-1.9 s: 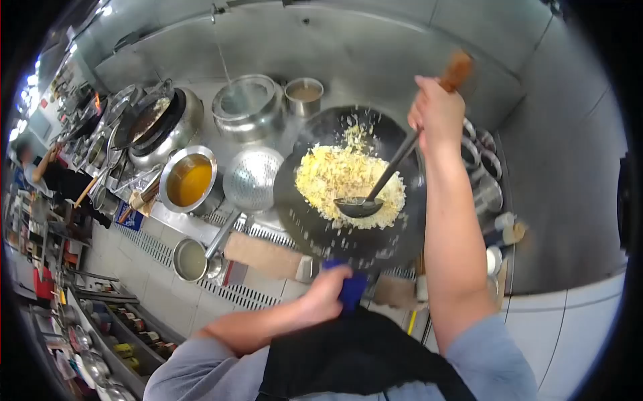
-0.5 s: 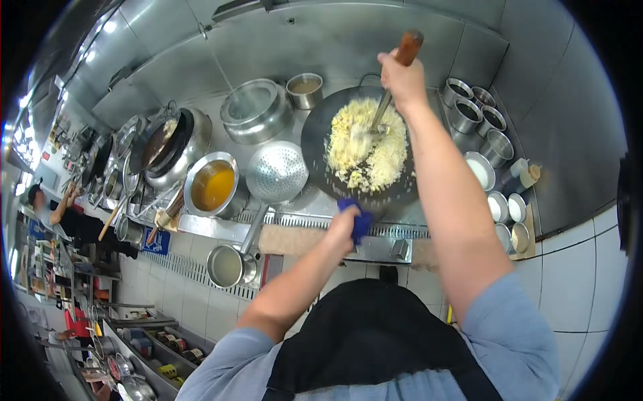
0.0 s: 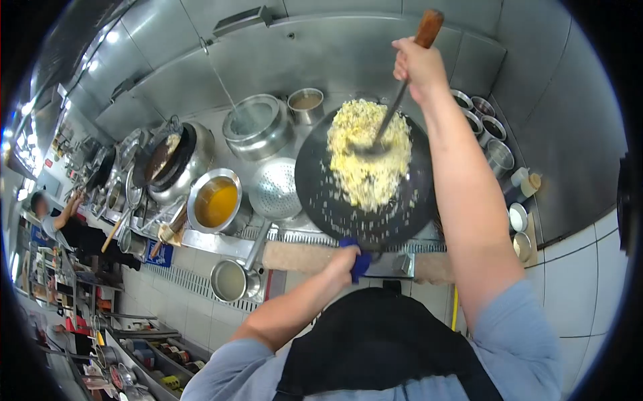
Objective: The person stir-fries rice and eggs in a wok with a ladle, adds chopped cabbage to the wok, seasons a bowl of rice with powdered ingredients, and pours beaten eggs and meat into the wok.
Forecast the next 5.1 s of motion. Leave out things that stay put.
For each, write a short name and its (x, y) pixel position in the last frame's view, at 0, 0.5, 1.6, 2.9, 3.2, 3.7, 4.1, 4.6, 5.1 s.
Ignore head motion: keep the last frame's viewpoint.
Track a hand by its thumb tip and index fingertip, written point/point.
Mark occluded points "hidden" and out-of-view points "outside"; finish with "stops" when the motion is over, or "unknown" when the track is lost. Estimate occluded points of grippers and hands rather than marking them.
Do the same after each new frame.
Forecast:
large black wok: (366, 176) (369, 166) (366, 147) (366, 147) (376, 143) (374, 142) stops
metal ladle with wooden handle: (395, 104) (411, 76) (389, 115) (396, 110) (413, 111) (426, 125) (405, 116) (423, 103) (391, 104)
blue cloth: (357, 260) (364, 236) (356, 256) (367, 211) (370, 206) stops
left hand: (360, 248)/(363, 248) (364, 222)/(367, 219) (359, 245)/(362, 247) (351, 191)/(371, 197) (366, 187)/(375, 195) (367, 192)/(376, 197) (368, 189)/(375, 196) stops
right hand: (395, 43)/(405, 49) (419, 5)/(431, 17) (380, 72)/(389, 81) (393, 52)/(406, 62) (409, 64)/(422, 73) (448, 93)/(453, 101) (420, 76)/(428, 86) (441, 60)/(446, 70) (395, 51)/(403, 60)

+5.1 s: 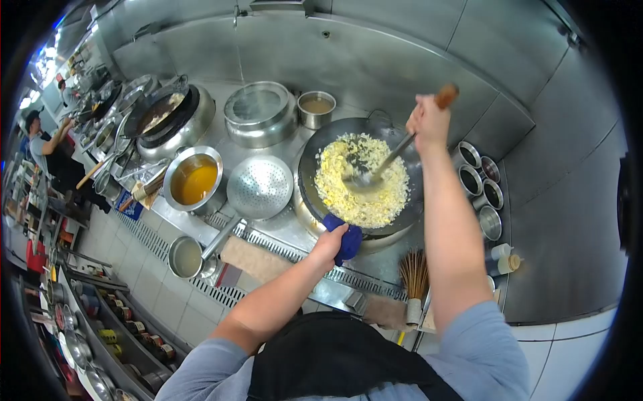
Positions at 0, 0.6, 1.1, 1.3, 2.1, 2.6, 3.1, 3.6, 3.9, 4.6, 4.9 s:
large black wok: (363, 176) (361, 177) (363, 175) (355, 200) (347, 208) (349, 214) (351, 193) (354, 184) (362, 189) (361, 179) (361, 179)
metal ladle with wooden handle: (400, 148) (373, 166) (405, 172) (398, 180) (401, 182) (410, 196) (394, 191) (386, 178) (444, 145) (374, 162) (374, 156)
blue cloth: (347, 240) (346, 241) (349, 237) (340, 284) (310, 289) (315, 292) (328, 257) (327, 246) (330, 250) (323, 278) (319, 281)
left hand: (343, 219)/(350, 226) (346, 226)/(352, 235) (353, 220)/(357, 225) (341, 268)/(346, 265) (317, 276)/(321, 275) (323, 274)/(326, 273) (329, 243)/(333, 243) (329, 233)/(331, 236) (332, 236)/(334, 238) (332, 263)/(336, 270) (327, 270)/(330, 274)
right hand: (426, 94)/(431, 107) (373, 122)/(385, 134) (415, 111)/(425, 120) (429, 123)/(432, 132) (418, 133)/(425, 152) (435, 132)/(443, 162) (419, 113)/(426, 127) (403, 113)/(407, 122) (497, 50)/(498, 74) (387, 122)/(389, 133) (397, 117)/(401, 129)

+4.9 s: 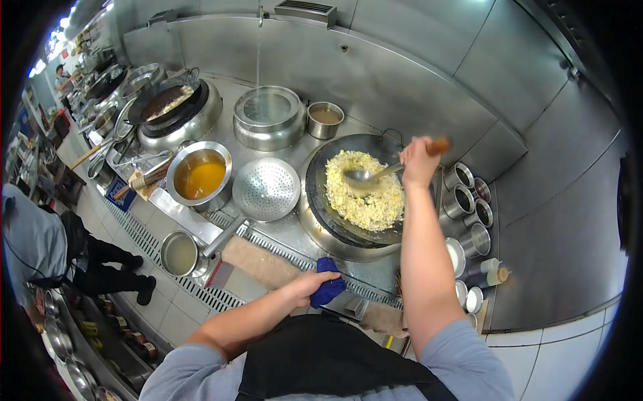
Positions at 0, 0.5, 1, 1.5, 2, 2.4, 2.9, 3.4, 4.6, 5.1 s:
large black wok: (366, 188) (366, 188) (366, 188) (366, 188) (366, 188) (366, 188) (370, 200) (359, 201) (363, 202) (367, 197)
metal ladle with wooden handle: (392, 168) (433, 186) (422, 191) (424, 176) (413, 171) (409, 170) (412, 184) (406, 186) (392, 203) (392, 196)
blue cloth: (328, 284) (328, 277) (353, 252) (347, 246) (335, 242) (347, 250) (354, 255) (333, 266) (336, 253) (334, 261)
left hand: (337, 273)/(338, 277) (335, 266)/(338, 271) (350, 230)/(364, 241) (348, 222)/(354, 238) (329, 218)/(343, 232) (354, 232)/(355, 244) (359, 244)/(357, 246) (338, 258)/(337, 259) (343, 240)/(342, 242) (339, 250)/(339, 252)
right hand: (415, 136)/(418, 147) (457, 146)/(461, 156) (460, 171)/(458, 184) (454, 131)/(455, 146) (446, 142)/(446, 149) (439, 126)/(442, 136) (444, 134)/(446, 142) (431, 158)/(433, 173) (410, 175)/(416, 192) (415, 184)/(414, 197)

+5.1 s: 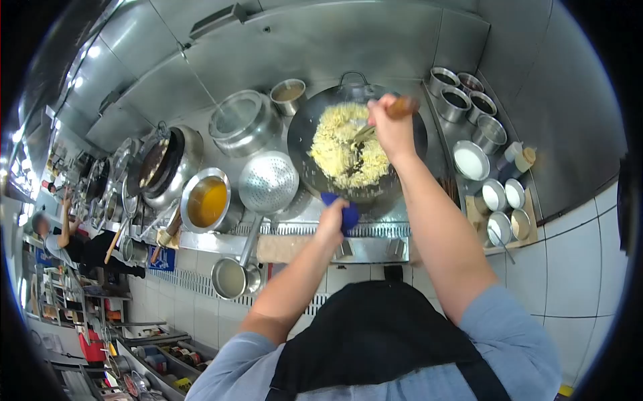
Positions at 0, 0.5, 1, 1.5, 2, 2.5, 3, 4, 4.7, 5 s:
large black wok: (355, 142) (355, 133) (356, 134) (356, 134) (356, 134) (356, 134) (356, 134) (356, 134) (359, 142) (355, 159)
metal ladle with wooden handle: (369, 128) (395, 180) (395, 180) (395, 180) (395, 180) (395, 180) (395, 180) (393, 173) (420, 186) (414, 189)
blue cloth: (347, 215) (345, 192) (342, 222) (322, 245) (306, 266) (297, 269) (321, 262) (349, 194) (357, 200) (353, 248)
dark sauce squeeze bottle with tan cap: (517, 166) (517, 166) (526, 161) (543, 113) (383, 151) (403, 162) (501, 163) (513, 165) stops
left hand: (347, 202)/(349, 204) (347, 179)/(347, 181) (336, 201)/(344, 211) (317, 229)/(326, 233) (297, 250)/(311, 255) (291, 255)/(303, 258) (319, 247)/(327, 251) (334, 176)/(353, 182) (353, 187)/(353, 190) (352, 231)/(354, 228)
right hand: (373, 105)/(378, 117) (431, 223)/(423, 205) (515, 158)/(529, 158) (539, 98)/(550, 92) (395, 163)/(393, 141) (408, 184)/(412, 154) (495, 154)/(504, 131) (412, 213)/(410, 177) (457, 210)/(451, 190) (454, 211)/(449, 191)

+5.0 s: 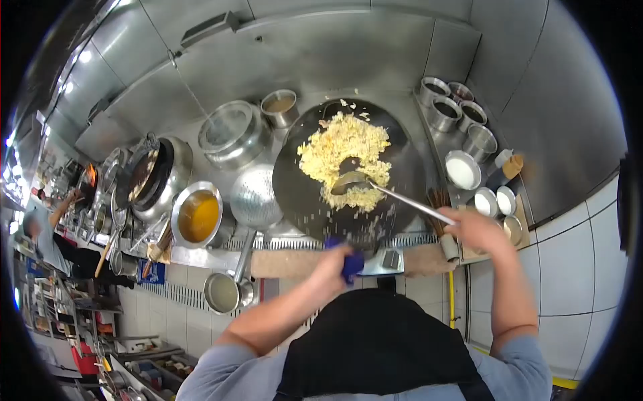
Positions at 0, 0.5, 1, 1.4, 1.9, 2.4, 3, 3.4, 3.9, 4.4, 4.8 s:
large black wok: (350, 172) (349, 160) (347, 156) (345, 161) (344, 148) (343, 146) (345, 145) (341, 145) (349, 155) (351, 176) (348, 173)
metal ladle with wooden handle: (410, 202) (409, 190) (405, 191) (429, 193) (387, 149) (373, 152) (387, 164) (364, 159) (413, 182) (408, 193) (407, 193)
blue cloth: (351, 263) (347, 232) (349, 220) (355, 226) (353, 203) (356, 206) (355, 207) (357, 208) (359, 213) (357, 262) (350, 262)
left hand: (349, 245)/(350, 242) (346, 217)/(348, 218) (345, 204)/(349, 208) (351, 214)/(353, 213) (345, 188)/(351, 191) (349, 190)/(359, 194) (349, 193)/(359, 196) (347, 194)/(362, 199) (357, 203)/(358, 204) (357, 245)/(357, 240) (351, 245)/(351, 241)
right hand: (451, 223)/(445, 203) (454, 212)/(446, 196) (444, 215)/(437, 197) (473, 225)/(468, 206) (410, 189)/(406, 167) (387, 169)/(382, 172) (406, 186)/(405, 182) (396, 186)/(390, 169) (468, 216)/(459, 193) (452, 223)/(442, 199) (452, 220)/(442, 198)

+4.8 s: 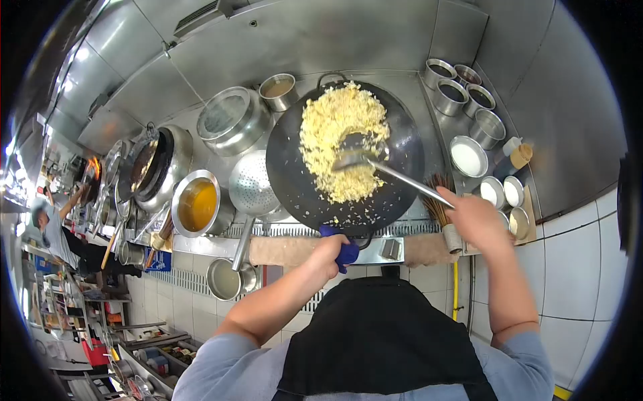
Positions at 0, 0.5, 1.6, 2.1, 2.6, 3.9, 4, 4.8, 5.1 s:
large black wok: (346, 158) (347, 145) (347, 128) (349, 131) (353, 140) (344, 135) stops
metal ladle with wooden handle: (407, 180) (381, 172) (385, 138) (406, 158) (394, 177) (363, 174) (341, 195) (341, 195) hidden
blue cloth: (346, 252) (344, 218) (352, 210) (348, 194) (355, 204) (330, 219) (306, 235) (301, 248) (301, 248)
left hand: (347, 234)/(348, 230) (342, 205)/(344, 206) (337, 189)/(358, 198) (339, 173)/(350, 180) (351, 191)/(352, 191) (326, 204)/(326, 205) (310, 238)/(300, 228) (314, 354)/(302, 351) outside
right hand: (453, 213)/(443, 188) (426, 225)/(424, 191) (403, 156)/(400, 143) (440, 205)/(436, 182) (444, 199)/(437, 180) (416, 199)/(413, 176) (393, 242)/(391, 229) (374, 268)/(377, 254) (362, 248)/(365, 239)

